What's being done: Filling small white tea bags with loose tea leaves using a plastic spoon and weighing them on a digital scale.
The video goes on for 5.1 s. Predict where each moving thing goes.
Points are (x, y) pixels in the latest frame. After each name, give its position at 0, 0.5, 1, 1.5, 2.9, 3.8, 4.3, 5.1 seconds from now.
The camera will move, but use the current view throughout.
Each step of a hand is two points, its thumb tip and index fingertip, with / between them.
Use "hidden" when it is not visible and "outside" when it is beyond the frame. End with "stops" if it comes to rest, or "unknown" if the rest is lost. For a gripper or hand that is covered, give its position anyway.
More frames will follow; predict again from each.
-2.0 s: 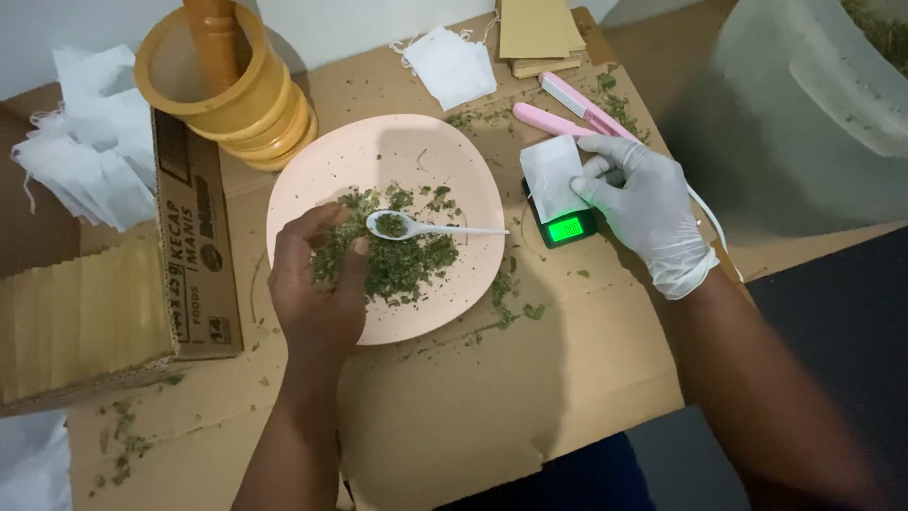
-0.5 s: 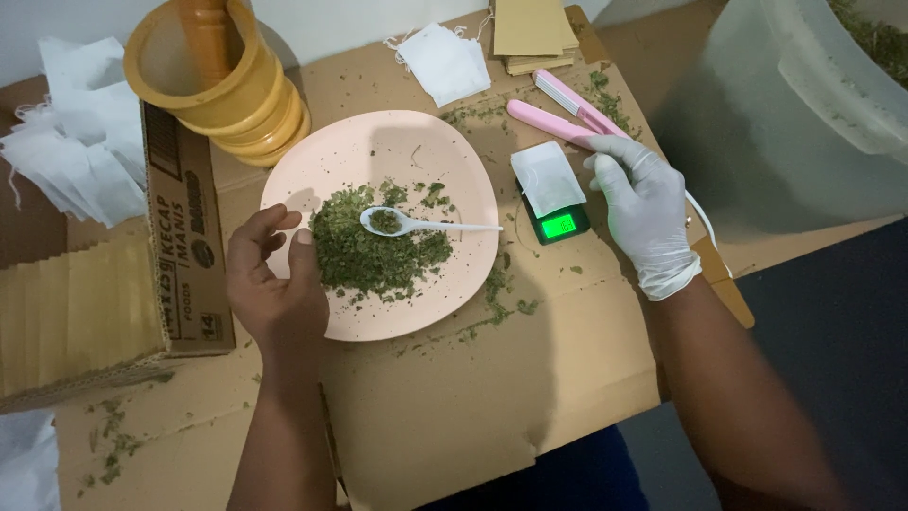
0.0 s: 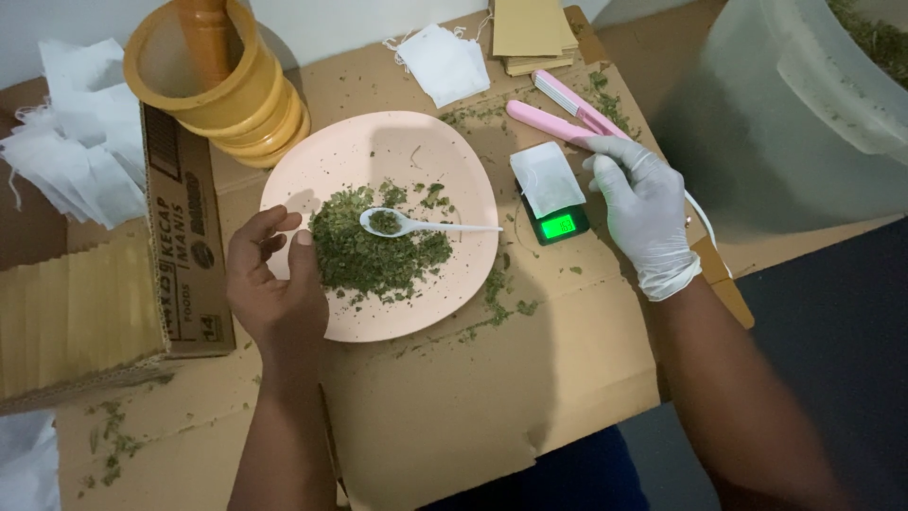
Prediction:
small white tea bag: (548, 179) (548, 179) (548, 179) (545, 179) (300, 219) (288, 220) (320, 226) (346, 233)
white plastic spoon: (417, 224) (417, 224) (417, 224) (417, 224) (417, 224) (405, 199) (370, 176) (382, 204)
left hand: (298, 236)/(281, 213) (299, 237)/(283, 214) (295, 236)/(284, 213) (294, 236)/(281, 211) (296, 220)/(289, 209) (270, 224)/(280, 231) (298, 234)/(291, 257) (322, 241)/(324, 206)
right hand: (599, 161)/(590, 136) (598, 161)/(588, 141) (586, 160)/(580, 139) (566, 159)/(562, 135) (395, 203)/(393, 181) (426, 210)/(424, 196) (382, 185)/(380, 159) (392, 195)/(414, 202)

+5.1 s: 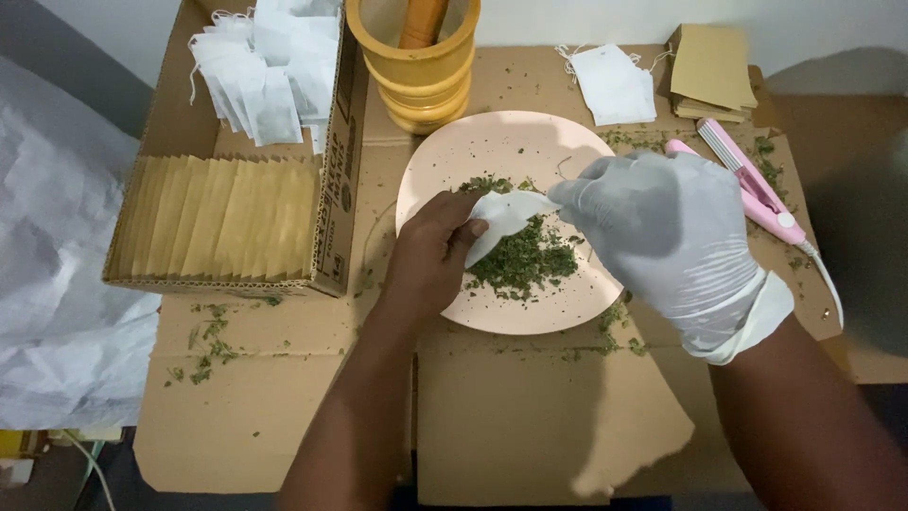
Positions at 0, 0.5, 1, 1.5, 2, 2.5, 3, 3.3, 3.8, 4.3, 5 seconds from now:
small white tea bag: (498, 221) (496, 213) (503, 200) (517, 210) (514, 198) (515, 201) (517, 207) (514, 203) (517, 208) (508, 205) (489, 190)
white plastic spoon: (548, 204) (558, 200) (563, 190) (565, 206) (567, 199) (566, 204) (567, 205) (567, 206) (567, 208) (568, 209) (592, 191)
left hand: (477, 222)/(487, 189) (484, 238)/(461, 181) (464, 209)/(464, 182) (476, 220)/(482, 192) (472, 215)/(476, 183) (475, 217)/(479, 183) (477, 220)/(480, 185) (473, 218)/(477, 181) (476, 221)/(481, 185) (467, 216)/(471, 181) (449, 209)/(445, 177)
right hand: (565, 200)/(582, 213) (569, 207)/(570, 189) (584, 191)/(582, 178) (566, 208)/(563, 195) (575, 202)/(572, 191) (572, 209)/(570, 203) (568, 217)/(566, 208) (573, 213)/(570, 200) (570, 219)/(565, 212) (583, 215)/(579, 206) (612, 199)/(617, 211)

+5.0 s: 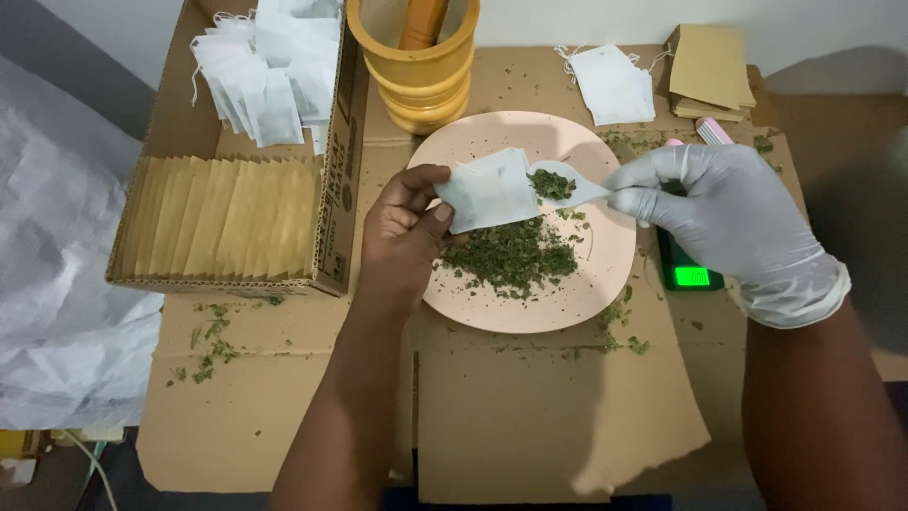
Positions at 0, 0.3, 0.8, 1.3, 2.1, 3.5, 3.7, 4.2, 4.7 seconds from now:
small white tea bag: (488, 190) (472, 178) (446, 160) (448, 161) (457, 165) (468, 169) (477, 170) (494, 205) (495, 210)
white plastic spoon: (590, 190) (596, 185) (579, 199) (551, 207) (542, 210) (551, 216) stops
left hand: (448, 209)/(444, 177) (437, 201)/(421, 152) (421, 196)/(395, 146) (418, 191)/(401, 143) (428, 196)/(413, 149) (442, 204)/(423, 158) (455, 206)/(432, 159) (481, 213)/(485, 196) (475, 212)/(479, 206)
right hand: (610, 199)/(615, 210) (621, 194)/(612, 188) (600, 207)/(596, 209) (573, 220)/(567, 207) (558, 218)/(553, 208) (550, 168)/(547, 142) (521, 184)/(522, 143) (517, 188)/(511, 168) (514, 191)/(505, 172)

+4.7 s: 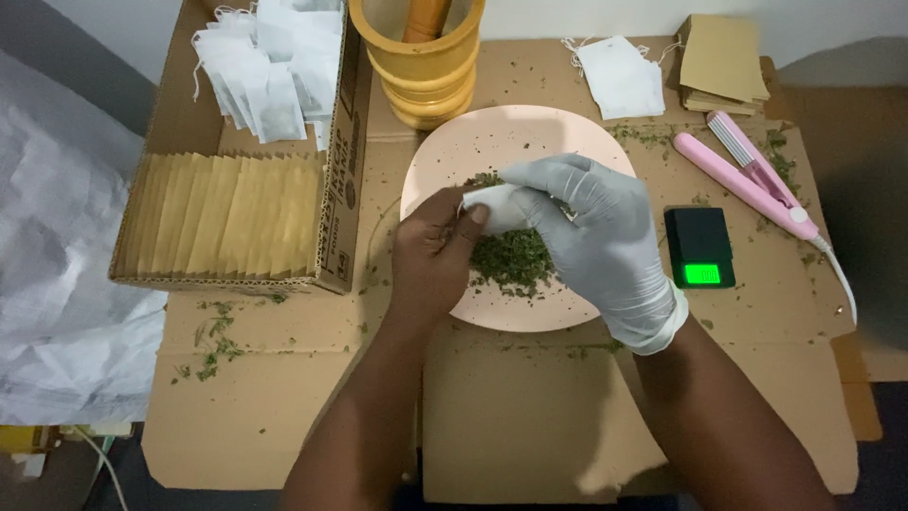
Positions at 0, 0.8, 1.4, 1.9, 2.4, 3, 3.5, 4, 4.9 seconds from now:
small white tea bag: (498, 207) (492, 198) (482, 202) (479, 204) (484, 207) (482, 207) (481, 206) (487, 209) (487, 209)
left hand: (478, 209)/(482, 204) (507, 223)/(494, 185) (477, 201)/(478, 195) (471, 199)/(473, 195) (480, 195)/(479, 204) (475, 202)/(477, 198) (470, 204)/(472, 200) (487, 208)/(480, 207) (486, 206)/(481, 199)
right hand: (518, 188)/(508, 169) (532, 205)/(534, 159) (714, 167)/(684, 171) (754, 214)/(712, 217) (733, 213)/(703, 221) (726, 215)/(700, 224) (722, 217)/(701, 224) (778, 215)/(769, 197) (773, 239)/(737, 231)

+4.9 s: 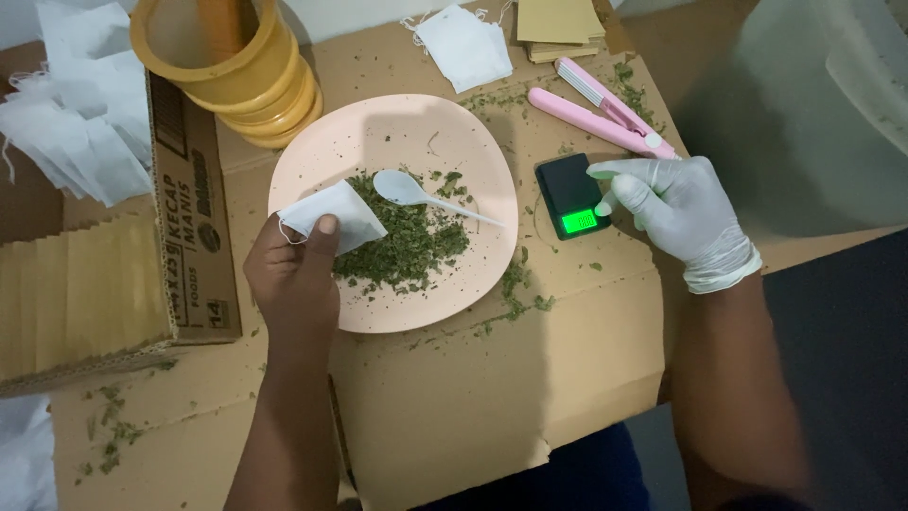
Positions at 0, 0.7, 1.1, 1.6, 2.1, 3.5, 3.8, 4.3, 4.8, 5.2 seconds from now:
small white tea bag: (335, 219) (331, 217) (362, 226) (390, 225) (401, 220) (378, 217) (390, 212) (573, 141) (580, 160) (575, 162)
left hand: (327, 217)/(329, 209) (326, 217)/(326, 211) (348, 221)/(353, 217) (363, 228)/(357, 213) (355, 227)/(360, 217) (386, 235)/(357, 194) (354, 225)/(345, 189) (350, 224)/(338, 194) stops
right hand: (616, 175)/(593, 174) (626, 173)/(600, 163) (521, 198)/(515, 162) (405, 213)/(401, 185) (415, 207)/(413, 179) (398, 252)/(396, 175) (405, 243)/(403, 166) (586, 165)/(585, 125) (605, 168)/(602, 145) (613, 186)/(592, 164)

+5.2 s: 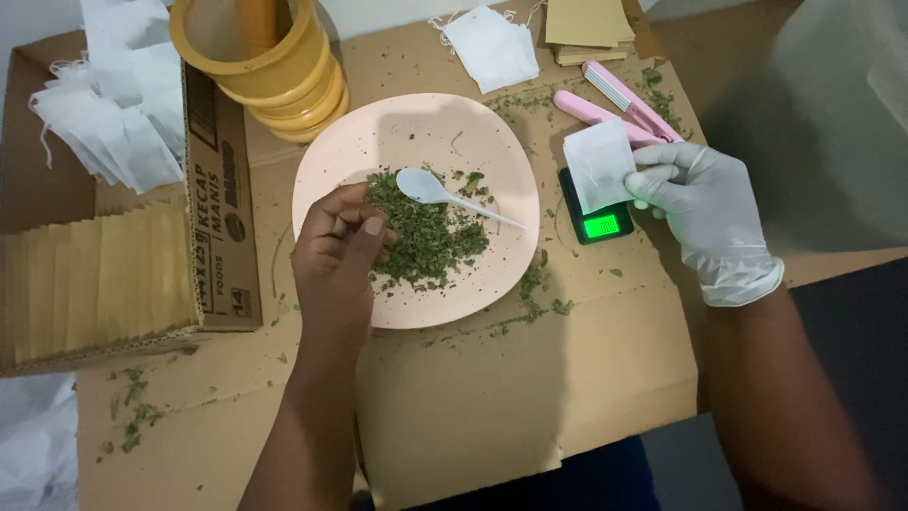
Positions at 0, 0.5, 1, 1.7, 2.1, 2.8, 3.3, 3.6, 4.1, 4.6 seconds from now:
right hand: (638, 191)/(618, 169) (620, 176)/(626, 159) (663, 150)/(643, 153) (664, 151)/(644, 155) (662, 149)/(642, 153) (663, 153)/(642, 154) (665, 151)/(644, 152) (663, 153)/(644, 155) (623, 150)/(620, 130) (618, 143)/(616, 114)

